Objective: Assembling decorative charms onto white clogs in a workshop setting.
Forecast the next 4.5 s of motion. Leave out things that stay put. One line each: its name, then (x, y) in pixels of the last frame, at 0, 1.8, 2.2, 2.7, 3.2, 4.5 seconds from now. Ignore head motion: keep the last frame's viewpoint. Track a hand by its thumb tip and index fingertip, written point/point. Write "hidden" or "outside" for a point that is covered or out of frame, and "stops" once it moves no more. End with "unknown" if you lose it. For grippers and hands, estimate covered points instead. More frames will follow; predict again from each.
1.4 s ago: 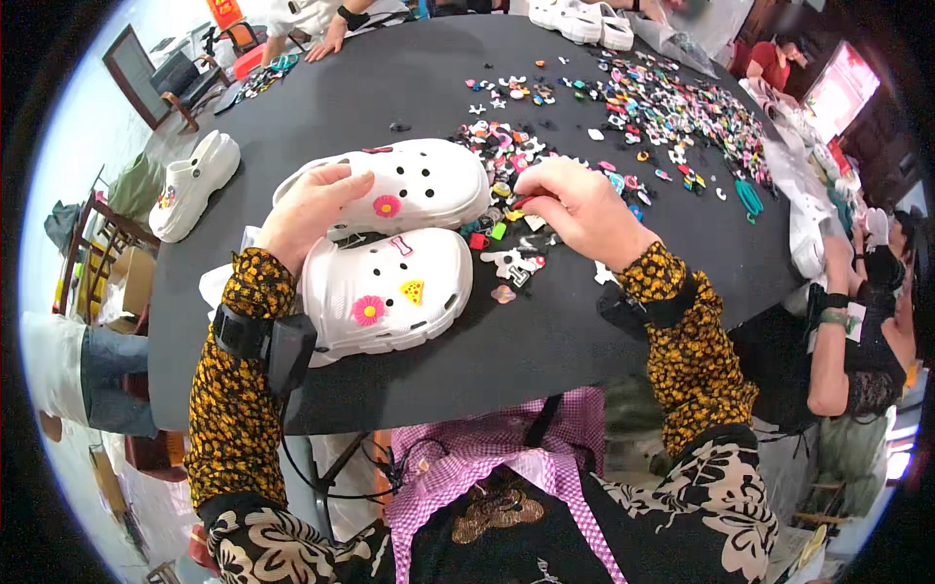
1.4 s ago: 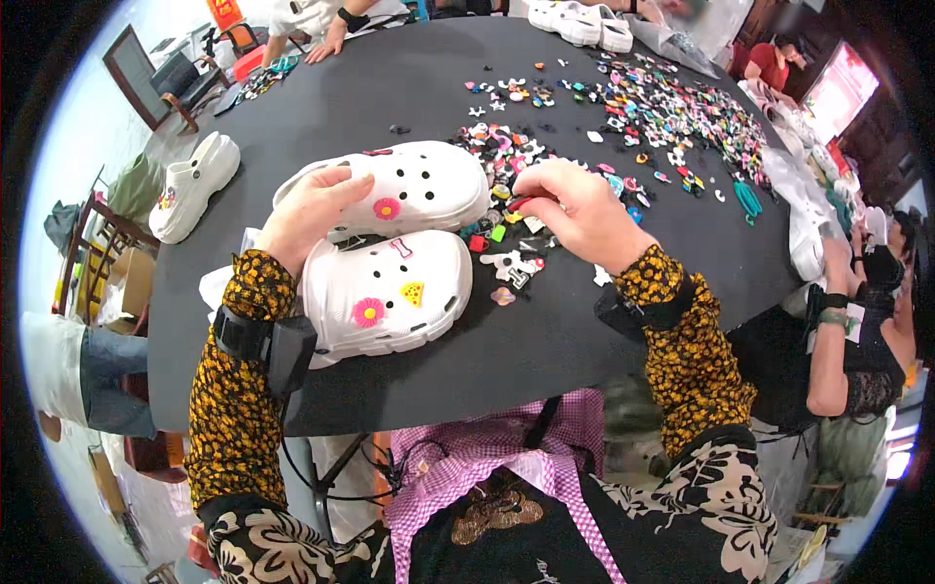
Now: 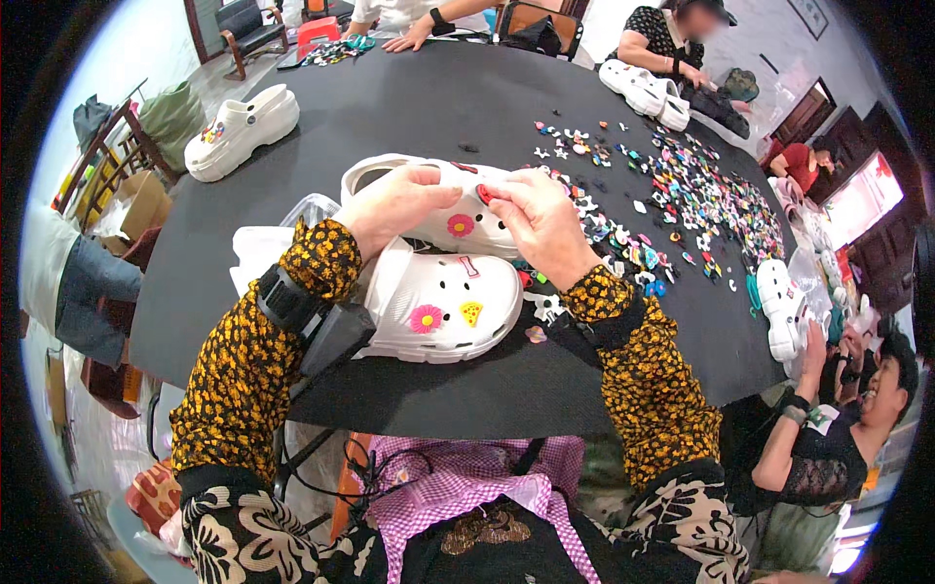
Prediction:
white clog with pink flower and red round charm: (435, 204) (457, 201) (440, 208) stops
white clog with flower, pizza and bone charms: (431, 304) (431, 304) (431, 306) (414, 306) (481, 305) (438, 299)
left hand: (458, 194)/(465, 197) (440, 178)/(436, 172) (395, 275)/(392, 243) (356, 298)/(323, 259) (390, 306)/(371, 285) (383, 294)/(380, 285)
right hand: (499, 203)/(493, 191) (568, 219)/(552, 205) (609, 257)/(598, 247) (585, 283)/(583, 279) (662, 353)/(657, 345) (668, 334)/(667, 321)

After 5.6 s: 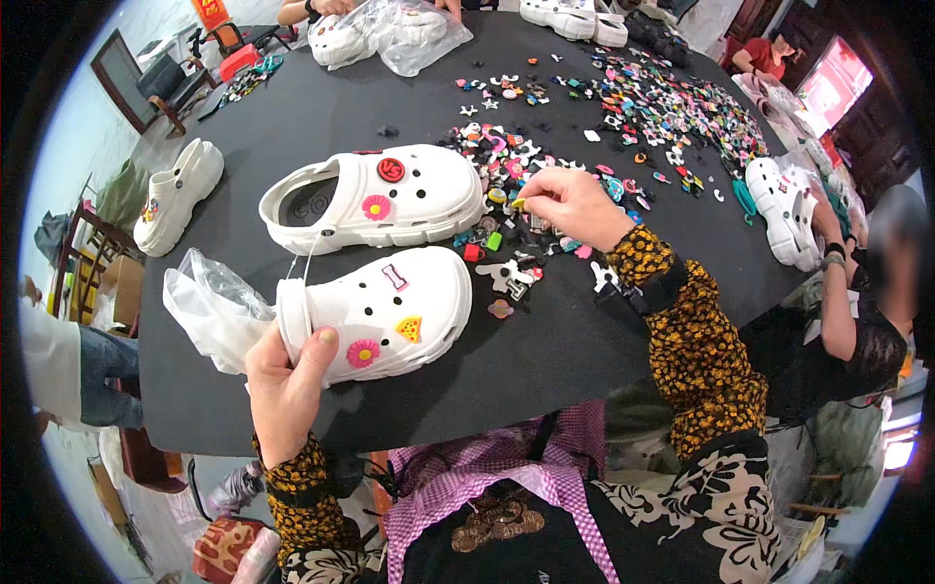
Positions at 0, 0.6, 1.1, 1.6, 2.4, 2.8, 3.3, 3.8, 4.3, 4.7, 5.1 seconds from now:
white clog with flower, pizza and bone charms: (370, 312) (371, 313) (370, 316) (359, 332) (351, 343) (348, 347) (343, 347) (347, 343) (337, 346) (349, 337) (360, 327)
yellow and green charm: (517, 203) (543, 190) (467, 216) (358, 280) (334, 300) (328, 314) (319, 313) (333, 316) (333, 326) (341, 301) (338, 292)
crumpled clear plastic bag: (216, 307) (215, 309) (213, 314) (204, 329) (197, 336) (197, 335) (199, 334) (197, 337) (200, 339) (199, 333) (204, 328)
left hand: (328, 328)/(328, 314) (328, 327)/(327, 314) (335, 337)/(331, 312) (343, 366)/(339, 339) (347, 376)/(341, 354) (350, 379)/(343, 360) (348, 374)/(344, 350) (347, 376)/(347, 352) (350, 385)/(347, 355) (347, 365)/(347, 336) (342, 355)/(340, 329)
right hand: (528, 202)/(527, 201) (552, 186)/(548, 181) (479, 219)/(469, 213) (376, 274)/(366, 267) (356, 286)/(338, 279) (346, 301)/(323, 295) (357, 307)/(320, 304) (390, 302)/(360, 315) (399, 342)/(364, 350) (414, 281)/(385, 286) (469, 255)/(444, 263)

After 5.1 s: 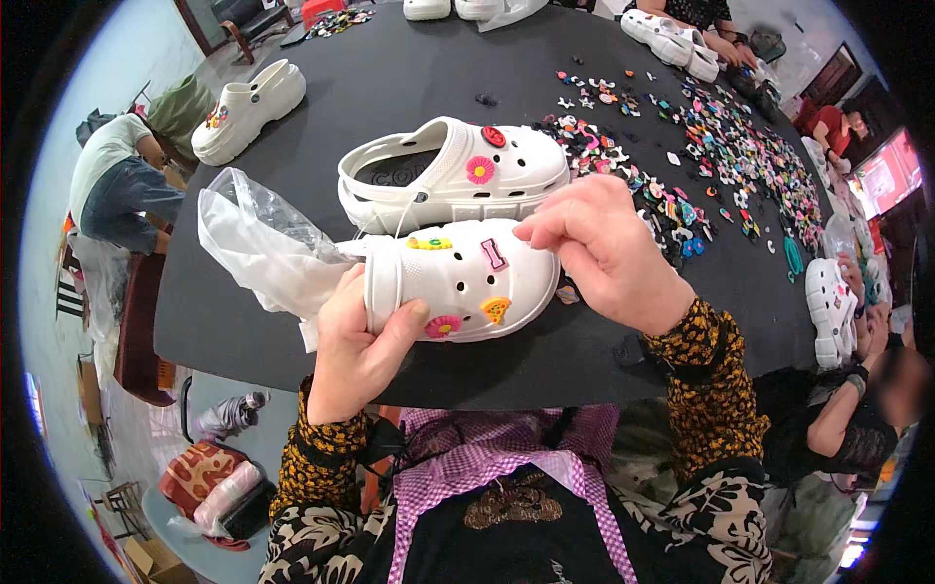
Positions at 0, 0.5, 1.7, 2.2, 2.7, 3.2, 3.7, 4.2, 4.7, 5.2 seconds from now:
white clog with pink flower and red round charm: (453, 172) (453, 172) (453, 172) (453, 172) (467, 144) (659, 75) (772, 138) hidden hidden hidden
white clog with flower, pizza and bone charms: (446, 282) (435, 275) (442, 265) (428, 273) (426, 272) (551, 157) (744, 169) (735, 170) (725, 171) (725, 171)
yellow and green charm: (430, 242) (438, 217) (451, 211) hidden hidden hidden hidden hidden hidden hidden
crumpled clear plastic bag: (266, 245) (283, 220) (296, 236) (296, 236) (296, 236) outside (742, 79) (724, 81) (709, 84) (695, 86)
left hand: (417, 306)/(420, 279) (402, 251)/(383, 218) (323, 291)/(322, 263) (260, 309)/(271, 288) (268, 305)/(279, 283) (258, 313)/(273, 289) (391, 533)/(356, 190) unknown
right hand: (568, 240)/(546, 241) (551, 265)/(538, 257) (506, 244)/(472, 204) (429, 271)/(361, 199) (425, 268)/(379, 224) (661, 144)/(646, 106) (783, 176)/(787, 155) (749, 262)/(753, 235) (766, 389)/(763, 377) (630, 487)/(628, 485)

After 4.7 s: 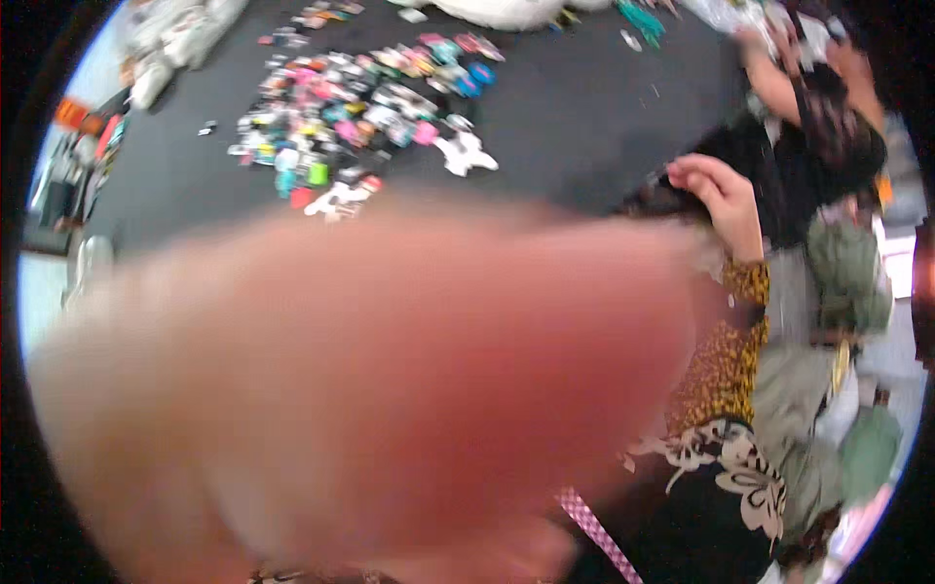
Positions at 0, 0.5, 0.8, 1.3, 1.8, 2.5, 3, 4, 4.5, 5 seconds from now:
clear plastic slipper bag with printed label: hidden hidden hidden (629, 359) (660, 316) (743, 311) (170, 67) (163, 321) (154, 315) (165, 306)
white clog with red, green and blue charms: hidden hidden hidden hidden (639, 337) (683, 281) (252, 231) (151, 349) (151, 349) (165, 332)
white clog with baseball and round cake charms: hidden hidden hidden hidden hidden (737, 303) outside (110, 281) (110, 281) (141, 246)
left hand: (152, 328)/(180, 309) (343, 325)/(340, 281) (364, 322)/(359, 292) (367, 322)/(363, 297) (370, 314)/(369, 289) (408, 324)/(397, 289) (138, 244)/(194, 174) (228, 423)/(162, 398) (183, 389)/(177, 392) (140, 379)/(138, 374)
right hand: (691, 175)/(678, 165) (641, 339)/(639, 337) (634, 333)/(641, 336) (655, 353)/(656, 354) (674, 342)/(674, 347) (805, 336)/(797, 327) unknown

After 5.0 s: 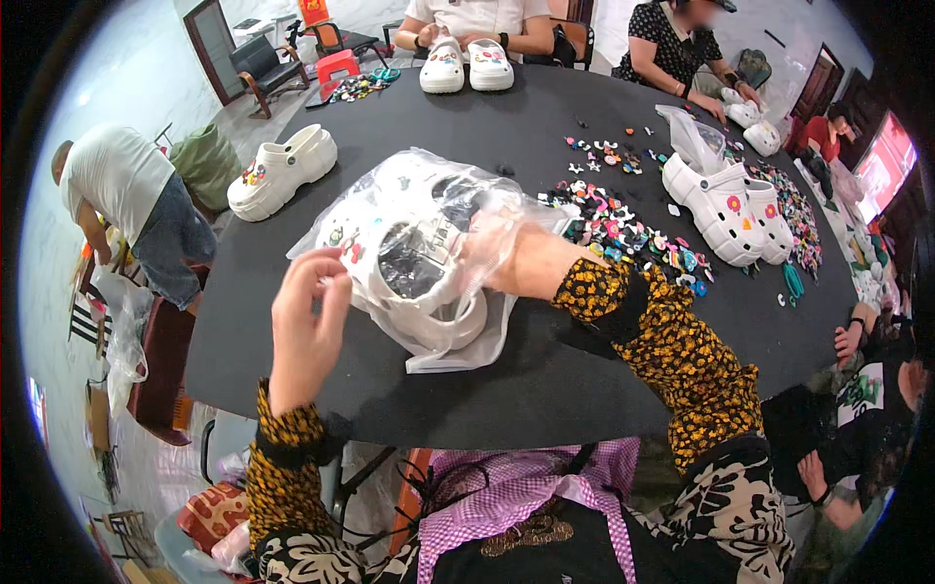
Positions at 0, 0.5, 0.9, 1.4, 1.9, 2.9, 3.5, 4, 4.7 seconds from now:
clear plastic slipper bag with printed label: (421, 255) (490, 311) (526, 315) (401, 279) (359, 225) (425, 287) (452, 288) stops
white clog with red, green and blue charms: (397, 270) (464, 359) (526, 373) (576, 371) (620, 362) (581, 232) (396, 274) (432, 221) (432, 221)
white clog with baseball and round cake charms: (446, 197) (486, 245) (555, 242) (594, 269) (646, 256) (667, 171) (509, 283) (509, 283) (487, 283)
left hand: (345, 279)/(342, 272) (366, 222)/(364, 248) (383, 257)/(395, 262) (311, 203)/(317, 211) (321, 191)/(316, 195) (463, 373)/(474, 325) (344, 291)/(358, 272) (414, 309)/(404, 292) (430, 265)/(411, 270)
right hand: (469, 288)/(457, 262) (549, 332)/(541, 304) (587, 344)/(582, 314) (622, 366)/(630, 337) (652, 344)/(670, 318) (703, 251)/(726, 233) (437, 408)/(436, 355) (564, 343)/(559, 329) (620, 391)/(621, 382)

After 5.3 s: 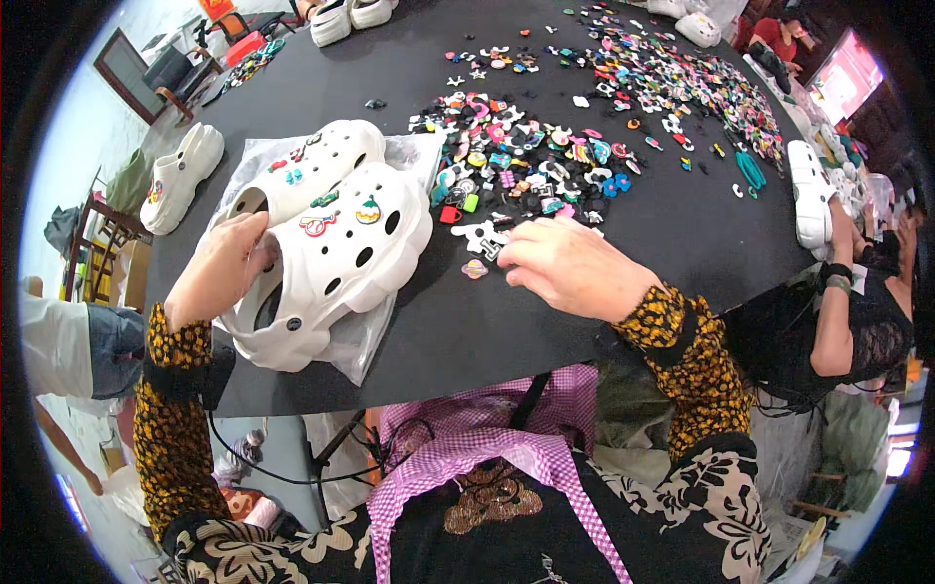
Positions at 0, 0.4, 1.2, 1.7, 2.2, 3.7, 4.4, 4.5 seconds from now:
white clog with baseball and round cake charms: (333, 266) (334, 257) (342, 251) (317, 248) (314, 252) (336, 244) stops
left hand: (260, 250)/(267, 238) (275, 272)/(275, 258) (317, 260)/(312, 275) (284, 259)/(284, 256) (288, 267)/(288, 267) (289, 263)/(276, 250) (292, 260)/(293, 267) (289, 258)/(290, 268)
right hand: (515, 280)/(512, 265) (480, 214)/(466, 199) (525, 163)/(523, 157) (443, 180)/(423, 167) (511, 180)/(498, 182) (601, 192)/(593, 189) (740, 171)/(740, 165) (732, 177)/(733, 172)

